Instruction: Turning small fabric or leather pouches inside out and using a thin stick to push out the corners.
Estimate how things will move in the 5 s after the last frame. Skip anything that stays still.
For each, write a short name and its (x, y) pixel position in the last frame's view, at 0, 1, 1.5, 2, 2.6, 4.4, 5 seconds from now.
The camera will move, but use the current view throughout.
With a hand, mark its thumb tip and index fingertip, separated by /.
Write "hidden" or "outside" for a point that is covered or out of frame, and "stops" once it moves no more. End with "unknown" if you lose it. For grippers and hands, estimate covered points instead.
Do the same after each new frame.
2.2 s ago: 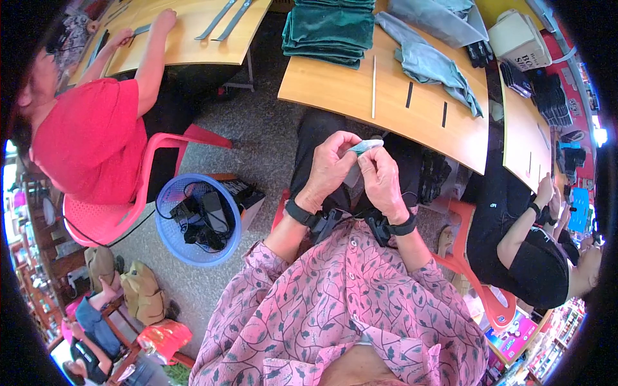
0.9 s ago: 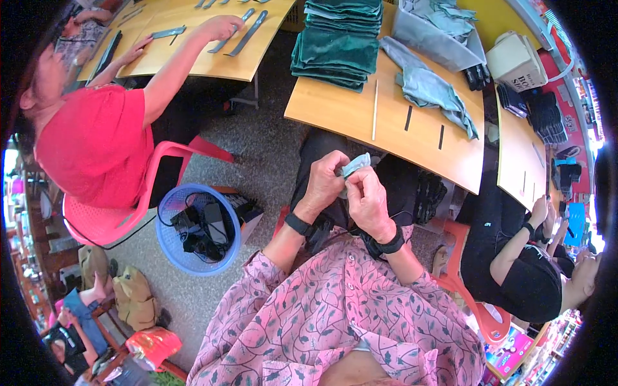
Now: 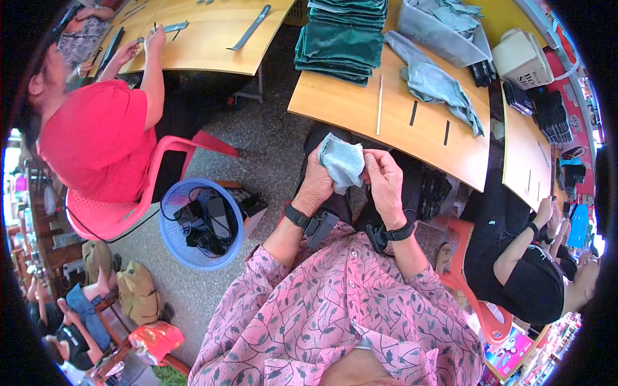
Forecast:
green velvet pouch with pale lining: (342, 162) (334, 153) (346, 155) (359, 161) (365, 182) (369, 157) (364, 169)
left hand: (347, 155)/(345, 143) (342, 156)/(340, 147) (352, 164)/(348, 155) (369, 172)/(373, 167) (374, 191)/(366, 198) (372, 170)/(367, 164) (358, 160)/(354, 162)
right hand: (368, 155)/(364, 152) (344, 172)/(354, 173) (360, 158)/(364, 161) (368, 153)/(372, 155) (358, 154)/(368, 158) (377, 161)/(380, 168) (384, 165)/(381, 173)

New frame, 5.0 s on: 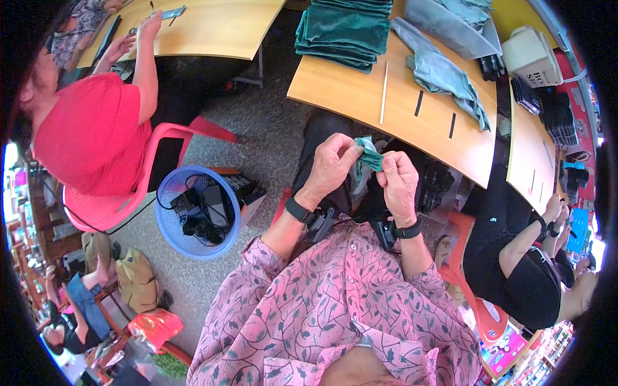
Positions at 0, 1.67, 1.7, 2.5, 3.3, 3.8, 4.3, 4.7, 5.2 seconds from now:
green velvet pouch with pale lining: (366, 159) (363, 162) (363, 163) (374, 175) (356, 159) (361, 148) (368, 148) (366, 141) (361, 139)
left hand: (360, 149)/(356, 152) (352, 141)/(358, 147) (354, 142)/(360, 147) (367, 167)/(372, 164) (350, 147)/(346, 141) (352, 147)/(359, 147) (357, 149)/(352, 145) (365, 155)/(361, 135) (357, 151)/(358, 136)
right hand: (387, 157)/(383, 164) (364, 180)/(369, 180) (370, 174)/(375, 173) (387, 146)/(387, 150) (385, 150)/(386, 144) (371, 158)/(369, 152) (378, 150)/(375, 149) (364, 160)/(366, 142) (357, 169)/(363, 141)

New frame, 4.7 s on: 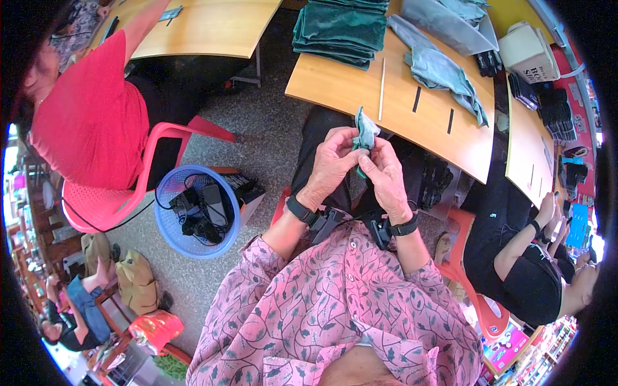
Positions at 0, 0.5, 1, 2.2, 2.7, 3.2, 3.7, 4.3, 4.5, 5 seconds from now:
green velvet pouch with pale lining: (364, 137) (359, 135) (350, 140) (345, 145) (353, 167) (352, 163) (346, 159) (358, 157) (359, 160) (371, 164)
left hand: (363, 150)/(359, 131) (355, 147)/(356, 132) (339, 142)/(335, 135) (345, 132)/(347, 121) (368, 158)/(374, 148) (361, 154)/(368, 144) (351, 149)/(354, 139) (365, 162)/(361, 156) (364, 165)/(366, 161) (375, 170)/(375, 172)
right hand: (363, 155)/(365, 138) (356, 165)/(361, 137) (348, 169)/(355, 142) (356, 165)/(354, 154) (378, 156)/(374, 156) (378, 147)/(374, 147) (373, 153)/(372, 157) (379, 141)/(378, 144) (383, 139)/(385, 141) (391, 138)/(392, 139)

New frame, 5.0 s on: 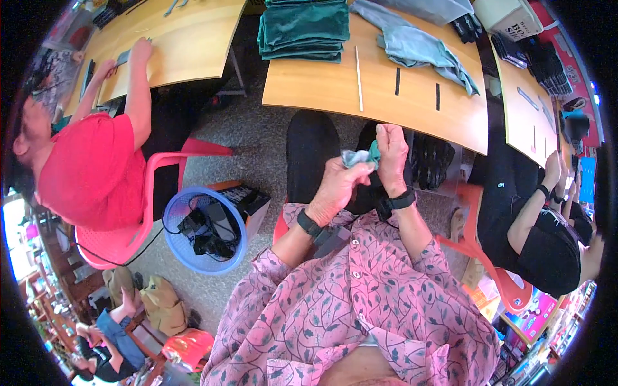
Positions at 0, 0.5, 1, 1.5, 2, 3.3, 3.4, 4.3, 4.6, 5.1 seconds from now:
green velvet pouch with pale lining: (363, 156) (372, 184) (347, 147) (349, 153) (355, 149) (356, 145) (352, 144) (359, 148) (365, 153) (373, 156)
left hand: (368, 163)/(368, 164) (374, 194)/(364, 208) (355, 155)/(373, 170) (383, 182)/(379, 177) (381, 173)/(381, 174) (367, 161)/(375, 170) (366, 162)/(374, 171) (371, 166)/(368, 181) (381, 182)/(382, 179) (372, 171)/(371, 150)
right hand: (379, 127)/(381, 127) (349, 140)/(348, 141) (386, 142)/(376, 142) (387, 143)/(385, 137) (395, 137)/(393, 136) (387, 145)/(388, 135) (383, 145)/(383, 135) (383, 145)/(377, 153) (390, 140)/(387, 149) (385, 141)/(382, 139)

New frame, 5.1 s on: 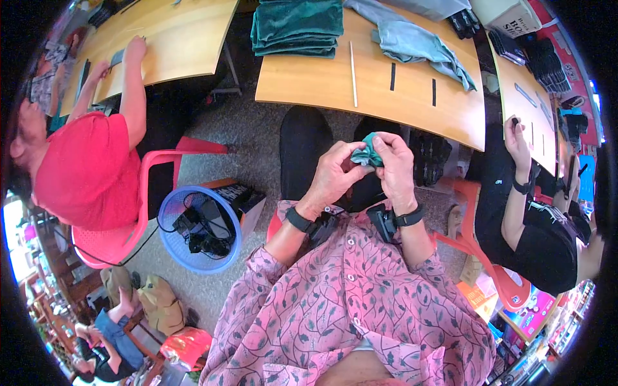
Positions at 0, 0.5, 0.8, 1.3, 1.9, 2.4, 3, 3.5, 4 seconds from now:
green velvet pouch with pale lining: (367, 152) (362, 147) (350, 144) (357, 154) (364, 154) (351, 153) (358, 150) (355, 152) (362, 150)
left hand: (367, 168)/(365, 146) (353, 153)/(351, 132) (345, 147)/(344, 135) (344, 148)/(344, 145) (354, 158)/(351, 154) (333, 142)/(340, 137) (351, 156)/(350, 154) (344, 145)/(339, 140) (345, 149)/(346, 144)
right hand: (379, 137)/(377, 135) (366, 144)/(363, 137) (364, 145)/(360, 138) (362, 154)/(363, 152) (370, 150)/(369, 147) (364, 154)/(366, 151) (359, 159)/(361, 150) (359, 159)/(367, 156) (366, 153)/(373, 147)

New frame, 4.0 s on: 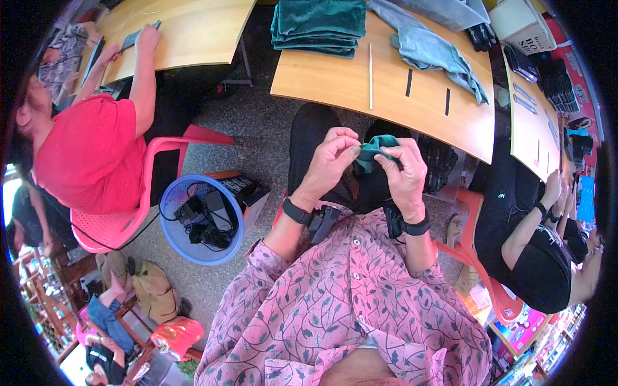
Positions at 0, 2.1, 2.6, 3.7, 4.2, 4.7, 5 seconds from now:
green velvet pouch with pale lining: (374, 152) (365, 159) (361, 160) (369, 154) stops
left hand: (357, 150)/(358, 146) (363, 159)/(359, 149) (359, 160)/(356, 152) (372, 156)/(380, 152) (369, 157)/(378, 150) (368, 159)/(381, 146) (357, 145)/(375, 138)
right hand: (378, 156)/(385, 151) (376, 155)/(378, 157) (368, 159)/(371, 161) (381, 144)/(382, 143) (381, 143)/(384, 139) (381, 139)/(387, 131) (391, 146)/(395, 138)

